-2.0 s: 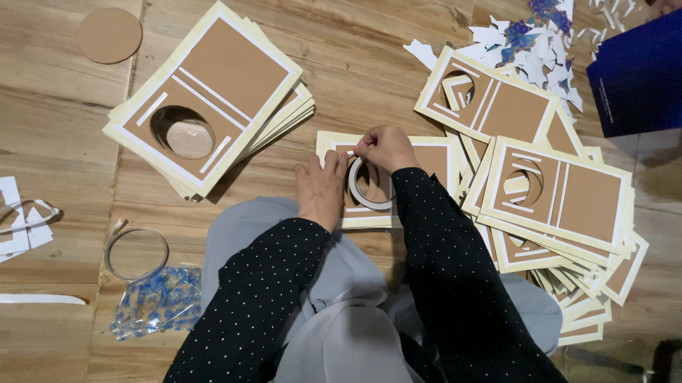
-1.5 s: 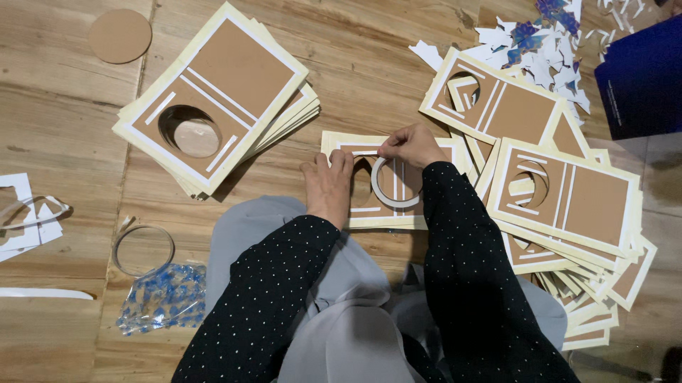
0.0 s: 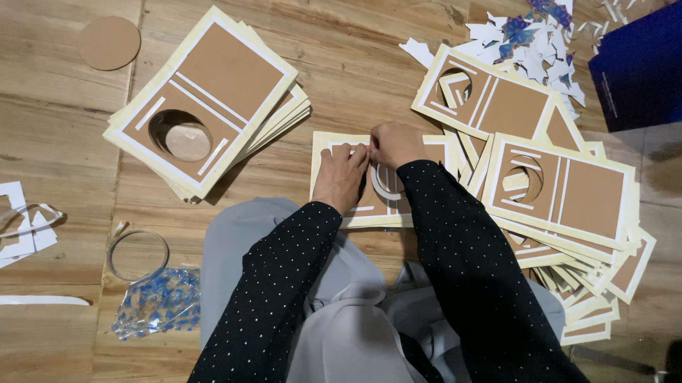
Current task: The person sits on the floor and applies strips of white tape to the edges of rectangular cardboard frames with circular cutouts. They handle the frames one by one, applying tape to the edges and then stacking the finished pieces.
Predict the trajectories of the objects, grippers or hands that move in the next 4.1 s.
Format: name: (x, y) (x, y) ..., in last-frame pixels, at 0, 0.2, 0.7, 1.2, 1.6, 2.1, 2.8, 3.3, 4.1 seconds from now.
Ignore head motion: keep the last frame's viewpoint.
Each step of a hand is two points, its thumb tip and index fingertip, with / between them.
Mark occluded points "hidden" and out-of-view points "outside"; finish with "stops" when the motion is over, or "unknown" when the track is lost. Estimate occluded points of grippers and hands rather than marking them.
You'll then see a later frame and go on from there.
white tape roll: (393, 176) (411, 166) (419, 280) (397, 283) (563, 294) (538, 281) (534, 337) (560, 371) (457, 344)
cardboard frame with circular cutout: (384, 180) (384, 180) (386, 180) (394, 190) (585, 193) (524, 214) (500, 250) (518, 262) (434, 216)
left hand: (349, 176)/(364, 153) (351, 175)/(362, 157) (348, 214)/(350, 211) (384, 261)/(369, 215) (357, 238)/(343, 183) (352, 227)/(361, 199) (450, 282)/(442, 290) (470, 304)/(477, 317) (390, 228)/(397, 205)
right hand: (374, 149)/(378, 149) (379, 139)/(374, 139) (388, 222)/(404, 205) (403, 229)/(403, 238) (600, 243)/(588, 248) (567, 245)/(567, 261) (547, 273)/(541, 279) (571, 294)/(571, 317) (452, 272)/(438, 280)

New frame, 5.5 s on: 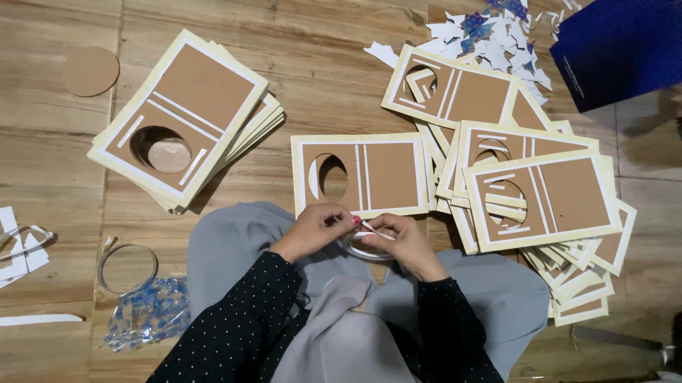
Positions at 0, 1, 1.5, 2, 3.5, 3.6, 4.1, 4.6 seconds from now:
white tape roll: (371, 245) (369, 228) (360, 233) (359, 235) (378, 230) (378, 229) (388, 232) (389, 248)
left hand: (356, 222)/(354, 228) (325, 219)/(326, 192) (323, 221)/(316, 195) (327, 218)/(316, 194) (335, 205)/(336, 188) (344, 223)/(352, 203) stops
right hand: (361, 239)/(363, 227) (353, 214)/(354, 210) (343, 209)/(345, 208) (342, 209)/(344, 208) (360, 205)/(364, 203) (359, 205)/(364, 203) (359, 209)/(360, 207) (386, 198)/(386, 197)

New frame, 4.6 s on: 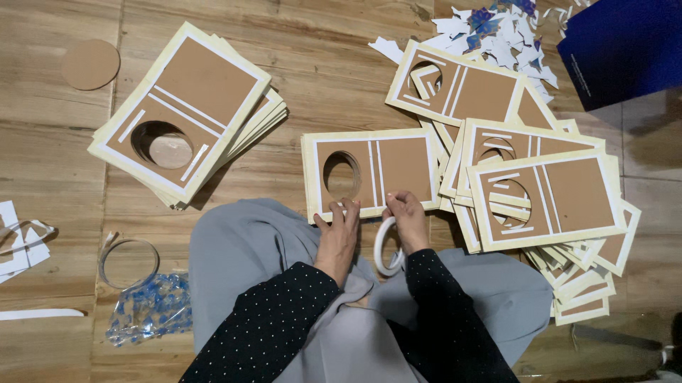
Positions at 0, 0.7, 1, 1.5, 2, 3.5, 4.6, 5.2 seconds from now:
white tape roll: (390, 247) (376, 211) (355, 199) (350, 181) (348, 181) (372, 179) (399, 210) (375, 275)
cardboard frame with circular cutout: (373, 174) (373, 174) (373, 174) (373, 174) (373, 174) (373, 174) (373, 174) (358, 176)
left hand: (344, 224)/(352, 202) (345, 217)/(340, 199) (312, 171)/(317, 161) (310, 172)/(313, 161) (310, 171)/(313, 163) (310, 176)/(321, 155) (333, 186)/(322, 143) (311, 170)/(306, 161)
right hand: (388, 196)/(388, 195) (376, 184)/(375, 181) (346, 180)/(347, 170) (330, 157)/(332, 151) (331, 153)/(335, 152) (352, 151)/(357, 149) (380, 154)/(394, 156) (361, 217)/(358, 227)

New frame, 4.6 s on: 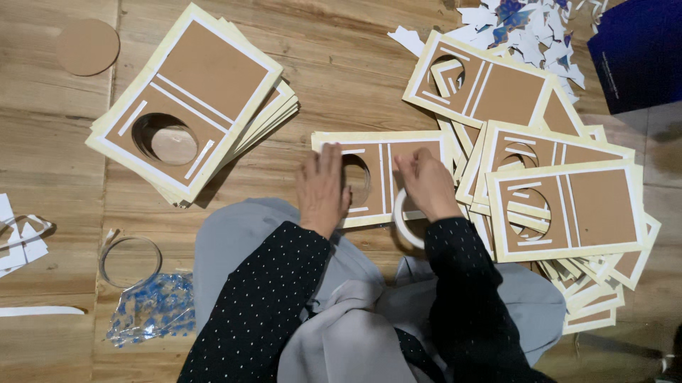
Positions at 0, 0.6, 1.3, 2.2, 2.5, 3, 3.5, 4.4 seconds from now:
white tape roll: (415, 219) (387, 286) (556, 309) (372, 253) (367, 241) (366, 241) (382, 237) (390, 237)
cardboard frame with circular cutout: (384, 179) (371, 179) (585, 205) stops
left hand: (346, 190)/(337, 146) (325, 175)/(319, 164) (317, 177)/(312, 165) (334, 197)/(334, 198) (331, 207)/(331, 205) (335, 209)/(333, 204) (341, 209)/(332, 204) (340, 207)/(333, 204)
right hand: (398, 159)/(412, 161) (374, 225)/(371, 235) (575, 256)/(594, 270) (359, 223)/(359, 220) (355, 211)/(356, 208) (356, 208)/(358, 208) (358, 216)/(363, 209) (375, 212)/(378, 208)

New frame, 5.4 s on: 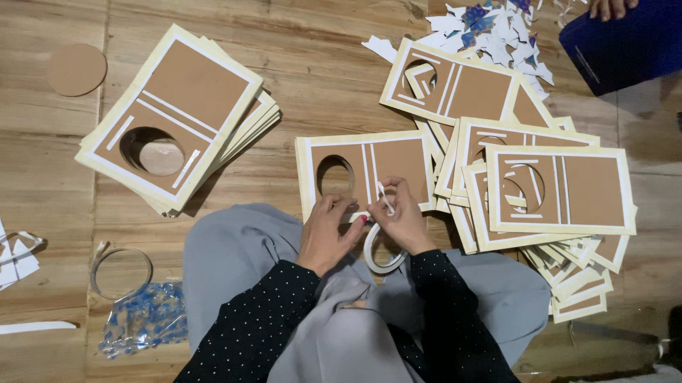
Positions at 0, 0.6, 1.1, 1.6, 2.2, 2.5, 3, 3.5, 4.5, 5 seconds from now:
white tape roll: (386, 247) (353, 239) (352, 195) (356, 180) (353, 180) (352, 181) (363, 180) (363, 178) (402, 254) (374, 271)
cardboard frame with circular cutout: (368, 176) (368, 176) (368, 176) (368, 176) (368, 176) (368, 176) (368, 176) (368, 176) (368, 176) (348, 177)
left hand: (365, 220)/(355, 203) (353, 216)/(353, 205) (308, 162)/(304, 158) (310, 169)/(315, 161) (311, 175)/(317, 156) (311, 180)/(318, 155) (311, 179)/(317, 157) (313, 174)/(319, 154) (341, 190)/(317, 148) (292, 172)/(285, 160)
right hand: (369, 207)/(383, 183) (348, 222)/(346, 211) (340, 172)/(341, 170) (336, 149)/(337, 152) (332, 155)/(335, 157) (331, 153)/(340, 156) (343, 155)/(345, 150) (350, 150)/(351, 151) (377, 194)/(388, 187) (365, 219)/(357, 229)

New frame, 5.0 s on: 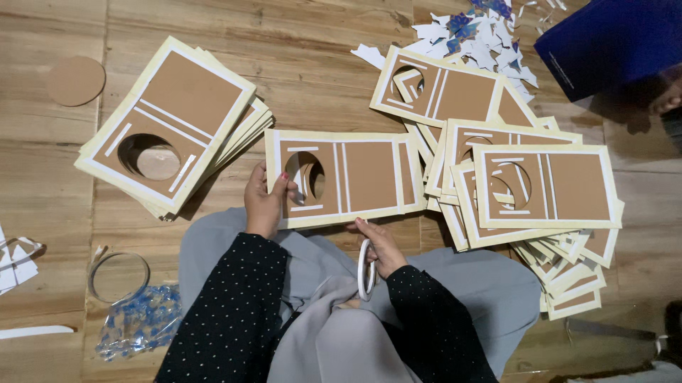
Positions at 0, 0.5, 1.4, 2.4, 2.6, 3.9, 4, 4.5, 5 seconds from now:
white tape roll: (367, 269) (478, 261) (348, 237) (350, 236) (355, 242) (371, 230) stops
cardboard frame with circular cutout: (340, 179) (487, 154) (519, 176) stops
left hand: (285, 174)/(278, 163) (283, 169)/(294, 158) (339, 237)/(342, 227) (337, 236)/(336, 228) (341, 235)/(340, 227) (357, 286)/(344, 294) (340, 252)/(342, 211) (338, 176)/(337, 183) (300, 164)/(303, 167)
right hand: (356, 218)/(349, 228) (506, 206)/(506, 213) (339, 239)/(343, 222) (414, 194)/(409, 225) (362, 223)/(360, 214) (379, 203)/(377, 203) (375, 203)/(376, 201) (372, 203)/(374, 202) (369, 202)/(371, 201)

